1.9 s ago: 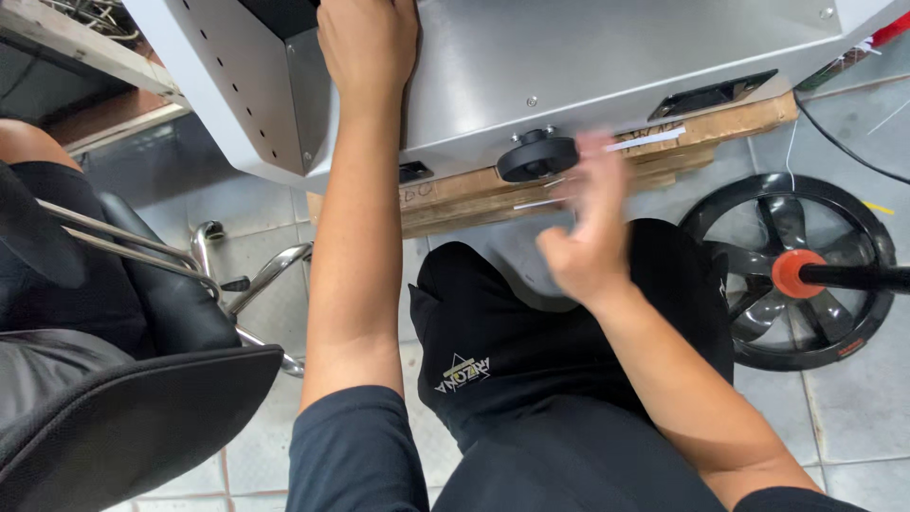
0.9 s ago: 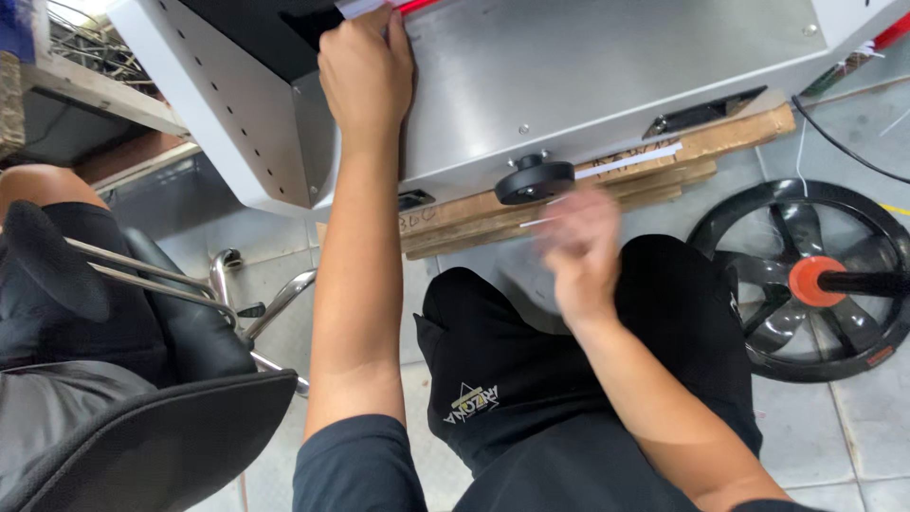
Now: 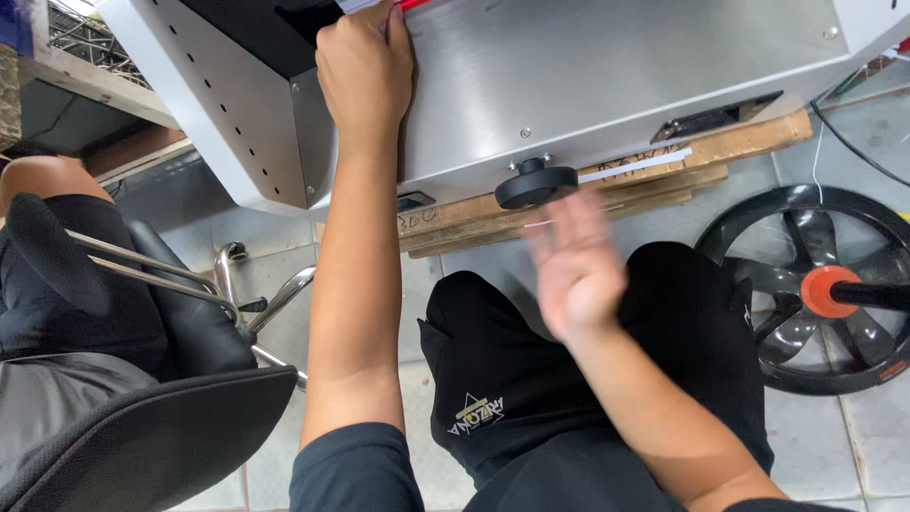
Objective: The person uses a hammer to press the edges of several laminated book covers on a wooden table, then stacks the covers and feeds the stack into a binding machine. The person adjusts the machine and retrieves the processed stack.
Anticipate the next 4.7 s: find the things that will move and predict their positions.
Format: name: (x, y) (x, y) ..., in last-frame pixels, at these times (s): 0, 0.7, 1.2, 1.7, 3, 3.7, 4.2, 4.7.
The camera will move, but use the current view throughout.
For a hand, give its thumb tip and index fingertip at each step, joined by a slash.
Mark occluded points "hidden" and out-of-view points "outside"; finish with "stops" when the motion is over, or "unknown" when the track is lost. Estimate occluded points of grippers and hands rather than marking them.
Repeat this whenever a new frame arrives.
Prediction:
stack of white sheets: (370, 3) hidden hidden hidden (375, 8) outside outside outside
left hand: (397, 7)/(390, 2) (396, 10)/(390, 22) (393, 14)/(386, 24) (394, 12)/(385, 34) (359, 29)/(351, 20) (373, 18)/outside (389, 8)/(351, 44) (403, 1)/(365, 44)
right hand: (571, 252)/(564, 200) (550, 254)/(530, 215) (551, 252)/(527, 209) (566, 226)/(542, 203) (563, 219)/(527, 200) (561, 212)/(524, 197) stops

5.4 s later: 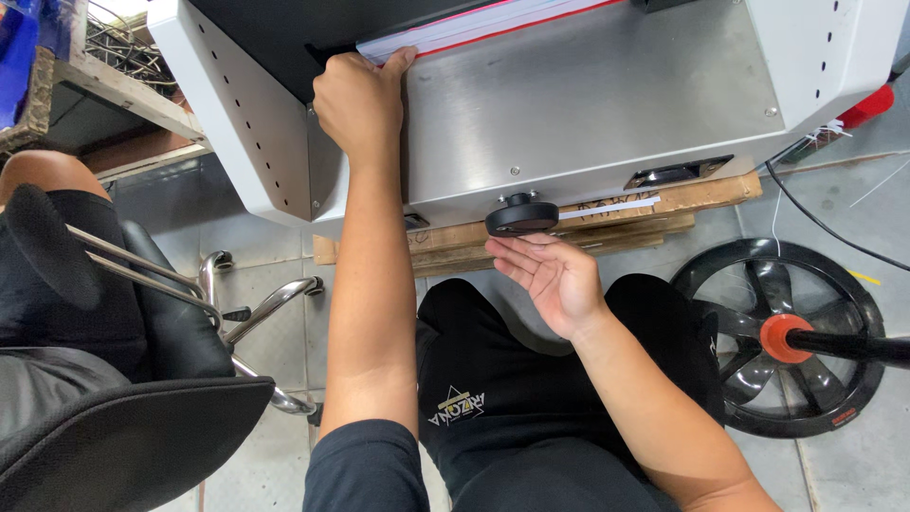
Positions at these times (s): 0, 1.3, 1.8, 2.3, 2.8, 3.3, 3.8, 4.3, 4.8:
stack of white sheets: (486, 21) (467, 25) (466, 27) (452, 34) (435, 40) (412, 49) (380, 62) stops
left hand: (414, 53)/(377, 86) (421, 41)/(386, 70) (435, 36)/(386, 69) (439, 31)/(386, 63) (438, 58)/(401, 79) (395, 207)/(311, 182) (396, 207)/(321, 185) (396, 208)/(327, 191) (397, 210)/(316, 190)
right hand: (543, 241)/(509, 229) (548, 237)/(517, 225) (546, 240)/(512, 224) (545, 238)/(513, 224) (568, 240)/(567, 219) (706, 166)/(807, 93) (699, 164)/(793, 95) (707, 169)/(812, 102) (701, 170)/(814, 106)

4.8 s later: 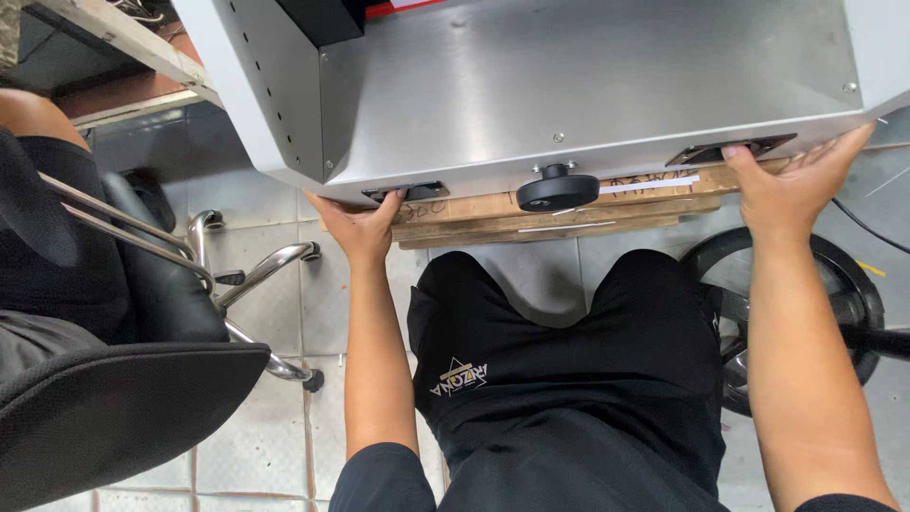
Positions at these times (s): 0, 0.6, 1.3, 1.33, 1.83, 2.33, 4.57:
left hand: (405, 177)/(317, 151) (408, 178)/(317, 151) (398, 178)/(316, 156) (399, 179)/(316, 156) (400, 179)/(317, 157) (400, 176)/(318, 152) (405, 151)/(340, 131)
right hand: (733, 149)/(865, 84) (726, 150)/(859, 83) (724, 147)/(864, 85) (723, 146)/(864, 85) (723, 145)/(855, 84) (729, 148)/(864, 83) (724, 133)/(859, 77)

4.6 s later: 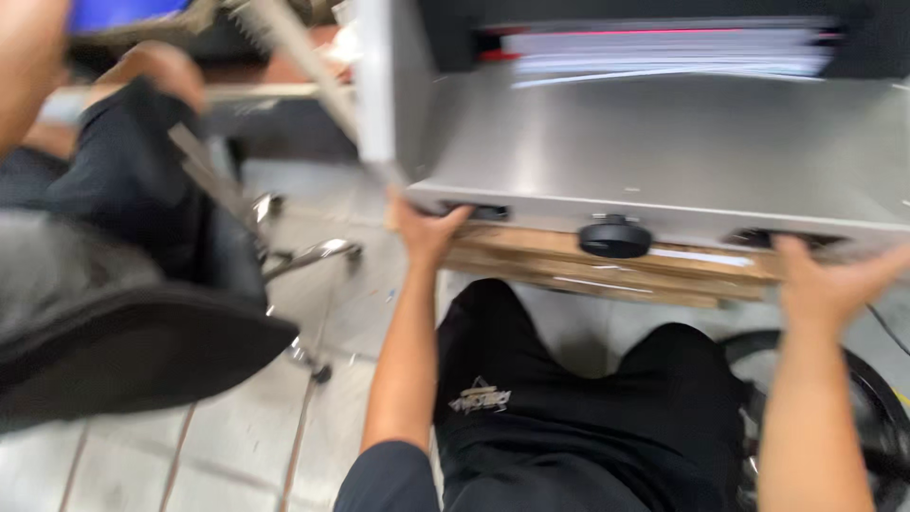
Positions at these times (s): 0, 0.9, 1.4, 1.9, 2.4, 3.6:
bunch of thin paper strips: (665, 65) (665, 65) (665, 65) (656, 74) (642, 102) (639, 101)
left hand: (479, 189)/(424, 160) (475, 191)/(411, 158) (466, 197)/(394, 153) (467, 201)/(402, 161) (469, 197)/(401, 159) (472, 198)/(414, 163)
right hand: (787, 235)/outside (775, 225)/outside (777, 156)/(813, 87) (741, 112)/(758, 43) (705, 131)/(724, 82) (703, 98)/(730, 55)

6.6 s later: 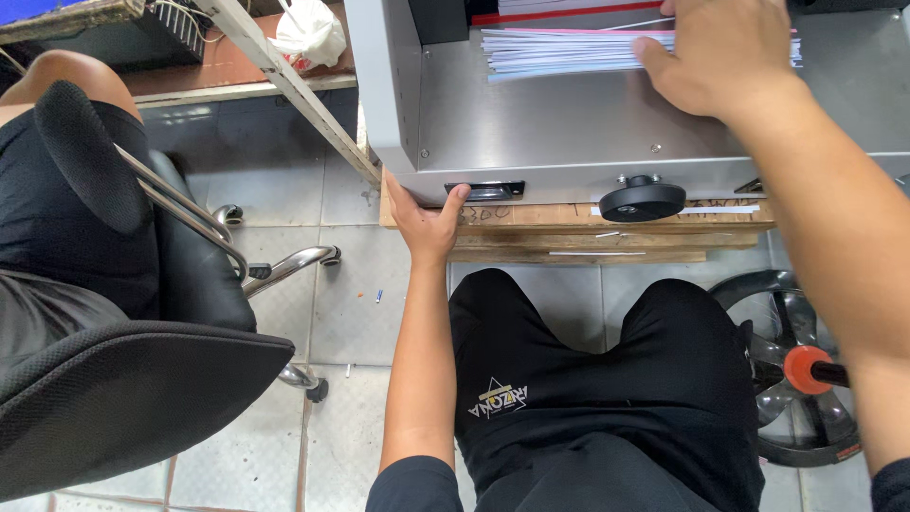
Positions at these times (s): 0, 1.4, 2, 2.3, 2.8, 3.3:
bunch of thin paper strips: hidden hidden (632, 68) (635, 91) (674, 151) hidden
left hand: (470, 176)/(397, 141) (467, 178)/(400, 144) (465, 180)/(402, 150) (464, 182)/(399, 150) (458, 185)/(395, 154) (427, 198)/(369, 173)

